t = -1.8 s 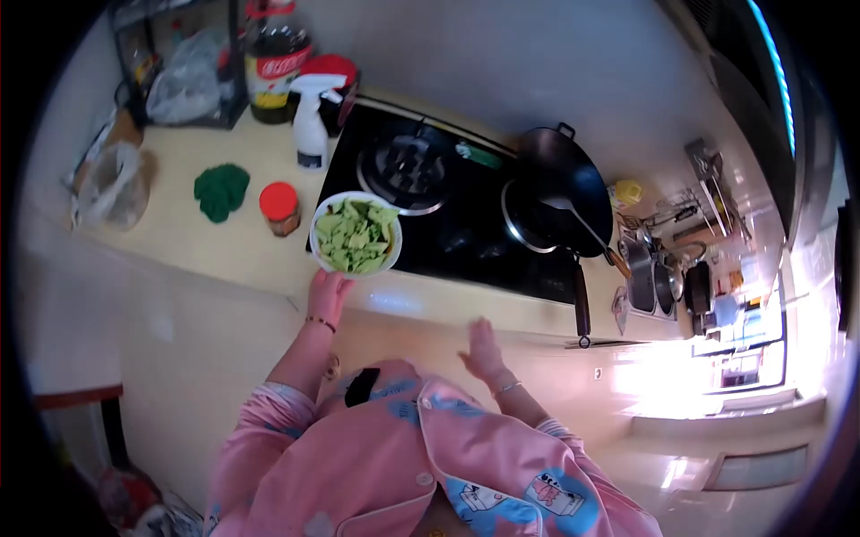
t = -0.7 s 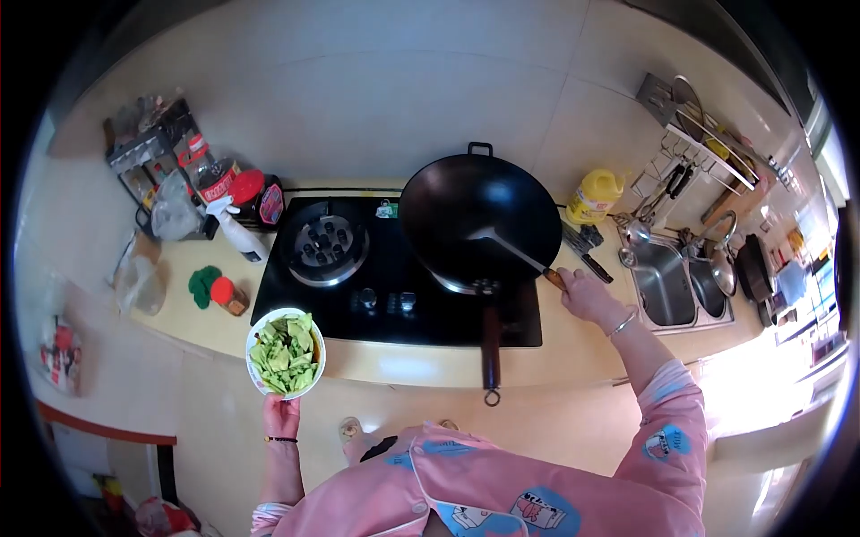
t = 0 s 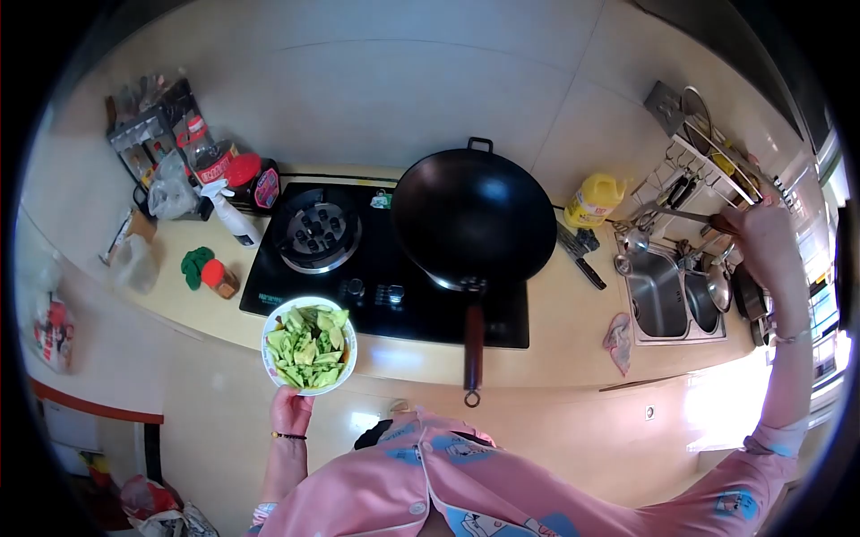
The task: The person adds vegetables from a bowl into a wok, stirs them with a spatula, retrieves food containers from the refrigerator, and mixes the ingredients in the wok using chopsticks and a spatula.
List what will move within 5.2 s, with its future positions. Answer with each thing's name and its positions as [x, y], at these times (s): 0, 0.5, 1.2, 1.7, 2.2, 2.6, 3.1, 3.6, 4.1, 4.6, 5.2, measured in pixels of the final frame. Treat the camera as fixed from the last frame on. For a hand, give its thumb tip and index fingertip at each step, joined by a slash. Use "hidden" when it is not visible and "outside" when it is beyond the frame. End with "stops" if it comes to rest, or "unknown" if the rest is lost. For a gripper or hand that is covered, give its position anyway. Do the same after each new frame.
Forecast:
metal spatula with wooden handle: [688, 216] [508, 231] [540, 232] [503, 194] [502, 230] [585, 229] [495, 222] [490, 235] [480, 239] [487, 229] [550, 215]
right hand: [739, 229]/[729, 216] [557, 242]/[546, 226] [585, 211]/[580, 207] [563, 200]/[550, 193] [548, 229]/[536, 221] [637, 211]/[624, 210] [547, 229]/[537, 214] [538, 242]/[529, 233] [537, 240]/[524, 220] [550, 212]/[530, 199] [639, 219]/[619, 200]

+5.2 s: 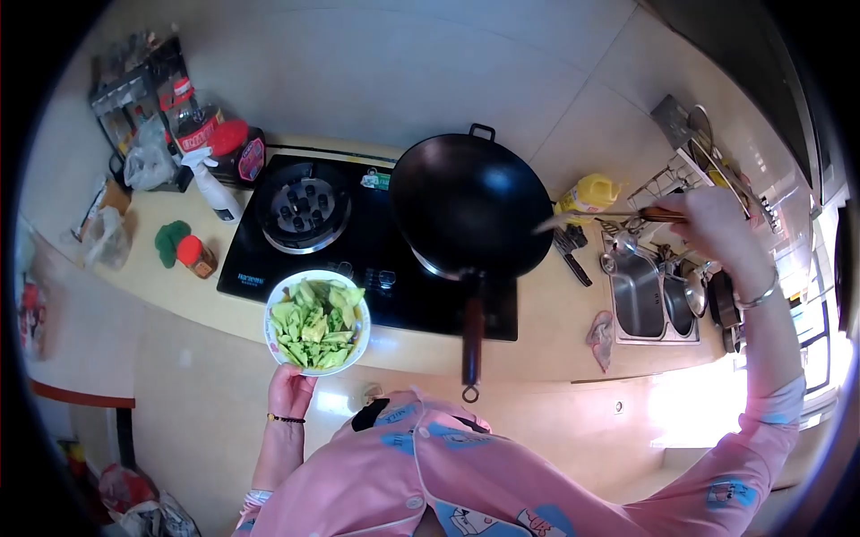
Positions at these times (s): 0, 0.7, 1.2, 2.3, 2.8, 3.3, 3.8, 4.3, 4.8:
white floral bowl: [317, 322] [313, 324] [314, 325] [317, 320] [318, 321] [319, 320] [326, 325] [326, 342] [364, 307]
metal spatula with wooden handle: [607, 216] [536, 222] [537, 224] [624, 371] [609, 384] [599, 389] [568, 366] [546, 370] [451, 359]
chopped green vegetables: [316, 324] [311, 324] [312, 324] [319, 324] [326, 332] [326, 336] [350, 361] [333, 412] [362, 370]
left hand: [298, 368]/[301, 344] [294, 370]/[298, 345] [295, 371]/[299, 346] [292, 364]/[297, 338] [290, 364]/[298, 335] [289, 364]/[297, 337] [299, 378]/[301, 343] [300, 389]/[301, 350] [334, 342]/[338, 312]
right hand: [677, 229]/[664, 212] [603, 220]/[581, 211] [605, 215]/[586, 213] [621, 419]/[632, 411] [589, 432]/[604, 426] [547, 422]/[542, 436] [533, 414]/[531, 425] [507, 432]/[508, 443] [472, 449]/[466, 440]

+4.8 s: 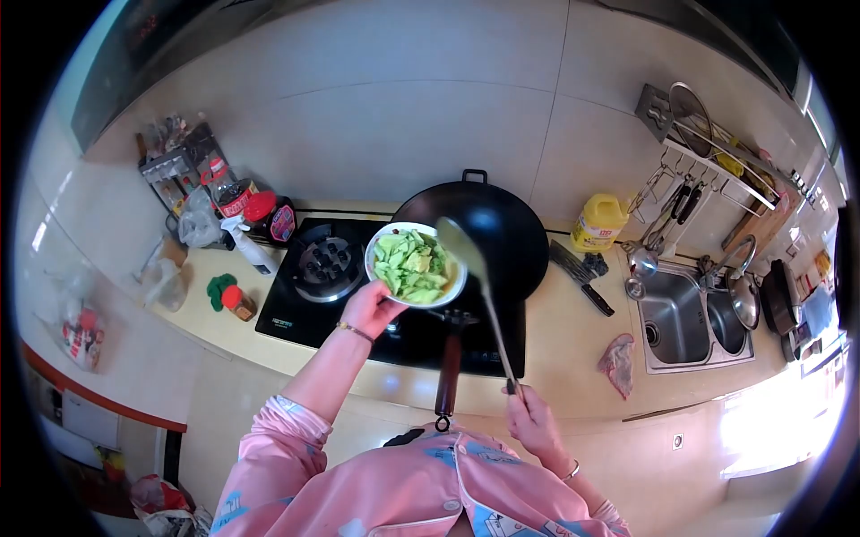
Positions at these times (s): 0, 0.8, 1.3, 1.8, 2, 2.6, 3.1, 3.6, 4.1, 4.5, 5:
white floral bowl: [415, 264] [428, 262] [438, 258] [436, 247] [436, 245] [435, 236] [433, 236] [438, 239] stops
metal spatula with wooden handle: [486, 302] [473, 303] [499, 286] [493, 272] [506, 268] [505, 242] [526, 252] [486, 267] [521, 258] [500, 249] [498, 261]
chopped green vegetables: [411, 266] [445, 265] [455, 266] [465, 269] [474, 274] [479, 278] stops
left hand: [388, 289]/[394, 274] [411, 276]/[416, 268] [412, 268]/[416, 263] [411, 256]/[417, 250] [410, 250]/[415, 246] [412, 240]/[416, 237] [402, 243]/[408, 238] [406, 247]/[415, 239] stops
right hand: [513, 399]/[506, 396] [497, 371]/[502, 370] [523, 339]/[534, 328] [540, 316]/[545, 295] [566, 303]/[568, 284] [556, 282]/[561, 261] [577, 288]/[576, 264] [539, 319]/[536, 294] [587, 291]/[565, 272] [552, 299]/[540, 274] [561, 304]/[555, 284]

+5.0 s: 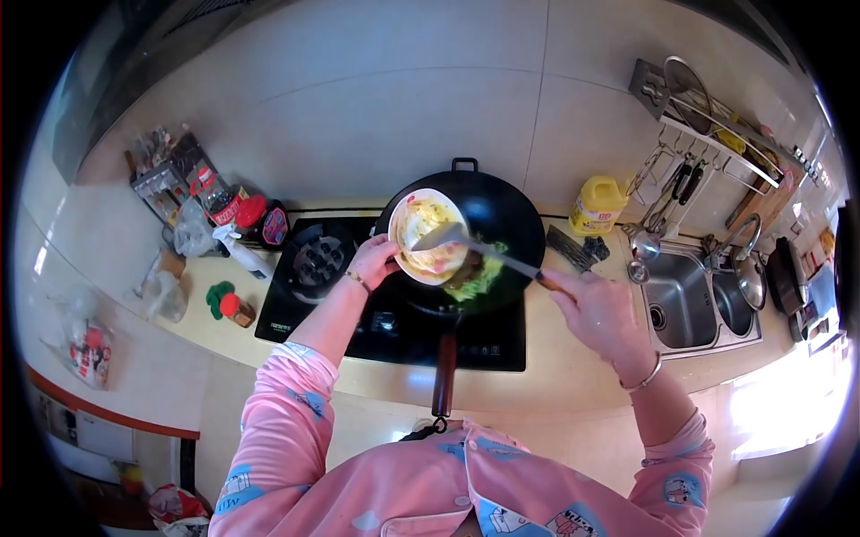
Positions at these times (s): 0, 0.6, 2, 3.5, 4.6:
white floral bowl: [429, 236] [424, 240] [394, 247] [386, 213] [606, 336]
metal spatula with wooden handle: [490, 254] [506, 267] [522, 262] [511, 286] [520, 300]
left hand: [397, 246]/[403, 237] [394, 249]/[399, 242] [360, 271]/[370, 257] [354, 236]/[359, 218] [580, 364]/[583, 348]
right hand: [560, 297]/[552, 275] [577, 309]/[557, 288] [560, 331]/[557, 318] [533, 350]/[537, 326] [649, 342]/[638, 338]

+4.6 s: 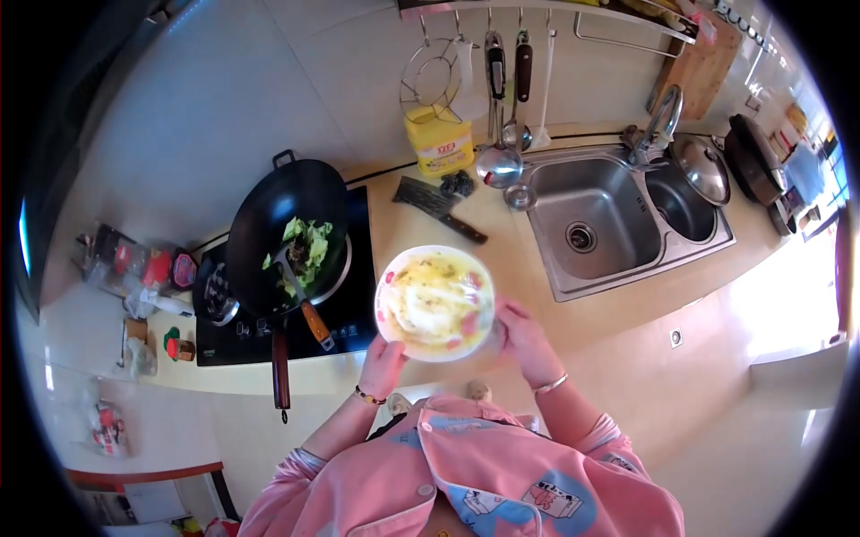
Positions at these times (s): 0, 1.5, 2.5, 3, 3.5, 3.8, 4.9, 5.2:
white floral bowl: [434, 303] [375, 336] stops
metal spatula with wooden handle: [301, 295] [269, 295] [282, 276] [290, 266] [301, 273] [278, 271] [300, 265] [304, 236]
chopped green vegetables: [301, 254] [301, 254] [274, 265] [280, 251] [288, 254] [288, 248] [289, 248] [300, 239]
left hand: [400, 344]/[406, 323] [306, 410]/[313, 407] [284, 413]/[278, 391] stops
right hand: [497, 301]/[484, 296] [304, 347]/[289, 312] [305, 310]/[293, 286] [301, 288]/[293, 263] [338, 302]/[316, 282] [305, 295]/[294, 275] [313, 292]/[309, 267] [321, 266]/[328, 248]

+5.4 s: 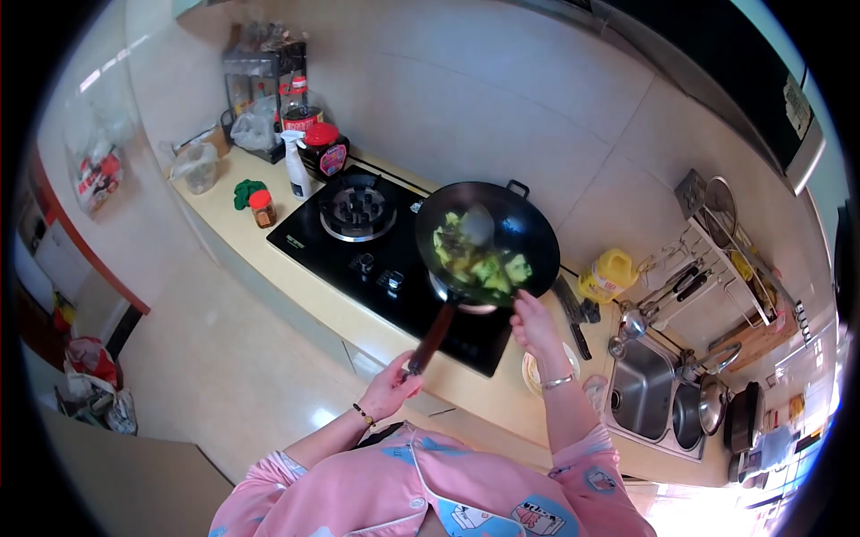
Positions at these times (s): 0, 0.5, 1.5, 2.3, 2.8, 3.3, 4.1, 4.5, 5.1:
metal spatula with wooden handle: [494, 258] [548, 270] [519, 254] [517, 269] [520, 292] [501, 263] [523, 291] [522, 272] [499, 280]
chopped green vegetables: [478, 259] [483, 256] [475, 242] [478, 246] [479, 241] [475, 239] [474, 253] [477, 243] [463, 243]
left hand: [420, 379]/[415, 353] [420, 380]/[415, 353] [421, 380]/[415, 353] [420, 381]/[415, 354] [421, 381]/[415, 354] [420, 380]/[416, 354] [419, 382]/[414, 356] [400, 384]/[400, 368] [364, 375]/[370, 365]
right hand: [518, 301]/[518, 290] [557, 318]/[564, 304] [536, 288]/[541, 270] [537, 308]/[535, 284] [546, 335]/[545, 316] [521, 304]/[524, 284] [548, 326]/[545, 305] [535, 304]/[538, 286] [528, 338]/[520, 312]

